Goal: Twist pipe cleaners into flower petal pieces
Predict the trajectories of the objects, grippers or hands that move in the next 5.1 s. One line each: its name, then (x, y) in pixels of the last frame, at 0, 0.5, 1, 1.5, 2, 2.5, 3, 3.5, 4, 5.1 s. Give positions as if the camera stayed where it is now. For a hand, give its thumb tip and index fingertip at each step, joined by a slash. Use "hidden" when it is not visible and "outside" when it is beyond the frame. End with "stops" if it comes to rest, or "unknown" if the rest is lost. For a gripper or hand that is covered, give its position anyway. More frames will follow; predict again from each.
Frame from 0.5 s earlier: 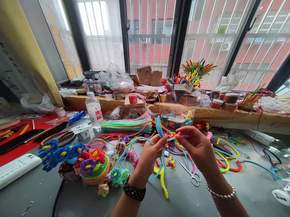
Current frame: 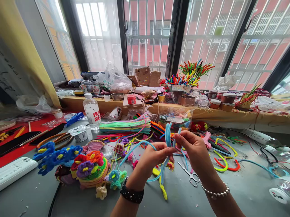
light blue pipe cleaner petal with long tails: (169, 140) (169, 140) (177, 136) (175, 133) (176, 134) (169, 136) (168, 140) (167, 137) (163, 138) (164, 144)
left hand: (174, 148)/(171, 156) (175, 153)/(175, 159) (180, 153)/(175, 143) (171, 142)/(169, 143) (168, 139)/(166, 142) (163, 137)/(164, 140) (165, 138)/(164, 139) (164, 137)/(166, 147) (166, 139)/(167, 144) (163, 138)/(161, 148)
right hand: (175, 136)/(177, 142) (169, 143)/(173, 151) (178, 133)/(177, 139) (171, 139)/(171, 141) (174, 135)/(178, 146) (166, 143)/(170, 150) (166, 149)/(169, 156) (167, 145)/(168, 153) (167, 147)/(171, 157) (168, 150)/(169, 159)

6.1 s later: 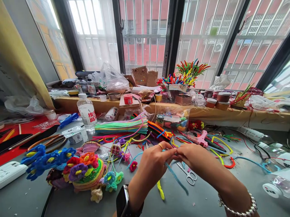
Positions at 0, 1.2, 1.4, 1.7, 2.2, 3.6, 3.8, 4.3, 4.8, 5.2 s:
light blue pipe cleaner petal with long tails: (167, 156) (167, 142) (167, 141) (167, 143) (168, 143) (166, 141) (158, 136) (158, 136) (154, 138) (153, 139)
left hand: (176, 156)/(179, 151) (170, 149)/(171, 154) (170, 150)/(170, 157) (173, 154)/(174, 157) (173, 152)/(173, 162) (170, 150)/(173, 156) (164, 141)/(167, 147) (161, 140)/(165, 142) (162, 139)/(159, 140) (162, 139)/(159, 141)
right hand: (177, 154)/(180, 164) (168, 143)/(168, 144) (170, 140)/(168, 141) (169, 141)/(169, 142) (170, 140)/(168, 141) (172, 137)/(172, 149) (166, 142)/(166, 152) (163, 146)/(164, 157) (163, 148)/(163, 147) (164, 148)/(163, 146)

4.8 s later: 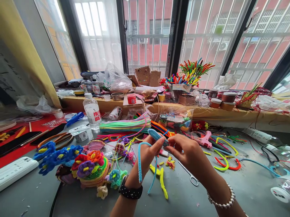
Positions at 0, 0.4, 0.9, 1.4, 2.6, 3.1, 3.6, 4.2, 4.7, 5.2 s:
light blue pipe cleaner petal with long tails: (158, 137) (157, 138) (159, 138) (158, 136) (174, 142) (176, 140) (178, 140) (175, 141) (175, 144) (172, 142)
left hand: (166, 138)/(163, 139) (166, 139)/(163, 141) (166, 142)/(169, 135) (165, 140)/(168, 139) (175, 150)/(178, 156) (175, 148)/(176, 146) (173, 148)/(177, 147) (176, 150)/(179, 151) (173, 150)/(167, 161) (173, 152)/(176, 156)
right hand: (168, 148)/(167, 147) (168, 148)/(167, 146) (172, 144)/(170, 144) (171, 144)/(170, 147) (175, 136)/(174, 142) (175, 136)/(176, 143) (179, 133)/(179, 141) (176, 137)/(176, 144) (173, 140)/(171, 148) (174, 137)/(164, 139)

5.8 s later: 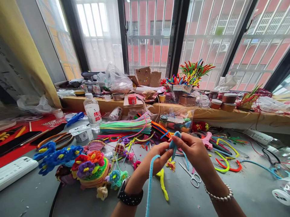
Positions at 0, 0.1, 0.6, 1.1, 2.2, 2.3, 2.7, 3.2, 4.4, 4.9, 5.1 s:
light blue pipe cleaner petal with long tails: (174, 142) (174, 141) (173, 141) (172, 145) (166, 138) (166, 138) (166, 136) (168, 139) (169, 150) (167, 142) (167, 141)
left hand: (176, 150)/(177, 155) (176, 150)/(178, 150) (174, 148)/(174, 138) (170, 145)/(172, 144) (164, 137)/(166, 149) (163, 136)/(166, 146) (162, 137)/(166, 143) (166, 139)/(169, 145) (173, 148)/(174, 151) (171, 146)/(173, 145) (169, 144)/(169, 142)
right hand: (174, 137)/(173, 145) (175, 137)/(175, 144) (178, 135)/(178, 140) (175, 146)/(174, 149) (171, 141)/(167, 140) (171, 142)/(165, 139) (173, 140)/(168, 144) (174, 143)/(168, 144) (176, 151)/(175, 159) (176, 144)/(173, 151) (174, 142)/(170, 145)

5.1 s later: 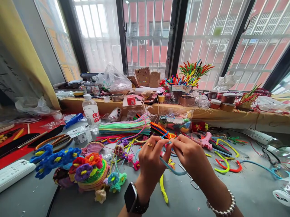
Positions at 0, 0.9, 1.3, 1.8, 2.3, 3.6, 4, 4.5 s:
light blue pipe cleaner petal with long tails: (166, 143) (165, 138) (166, 137) (165, 138) (165, 142) (166, 144) (168, 143) (172, 140)
left hand: (168, 146)/(168, 143) (165, 144)/(166, 147) (166, 141)/(166, 146) (166, 141)/(168, 143) (165, 144)/(167, 151) (161, 139)/(161, 146) (161, 138)/(162, 142) (166, 143)/(168, 144)
right hand: (174, 144)/(169, 147) (172, 142)/(168, 145) (171, 142)/(165, 143) (171, 145)/(169, 155) (169, 148)/(168, 158) (167, 152)/(166, 157) (171, 150)/(176, 158) (180, 135)/(177, 139)

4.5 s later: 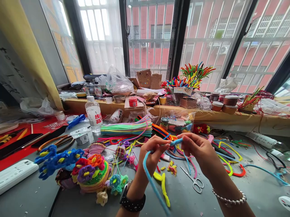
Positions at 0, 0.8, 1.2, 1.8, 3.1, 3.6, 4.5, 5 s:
light blue pipe cleaner petal with long tails: (175, 142) (174, 144) (173, 144) (172, 142) (172, 139) (169, 137) (155, 145) hidden
long light blue pipe cleaner: hidden hidden hidden hidden hidden hidden (187, 126) (182, 130)
left hand: (169, 145)/(171, 146) (168, 148)/(168, 148) (167, 147)/(166, 148) (166, 146)/(166, 144) (165, 144)/(165, 137) (163, 143)/(162, 140) (149, 149)/(150, 149) (168, 150)/(164, 132)
right hand: (183, 138)/(179, 141) (183, 143)/(178, 141) (180, 143)/(176, 142) (181, 142)/(179, 142) (183, 140)/(180, 137) (179, 143)/(179, 137) (221, 131)/(217, 141) (211, 132)/(209, 142)

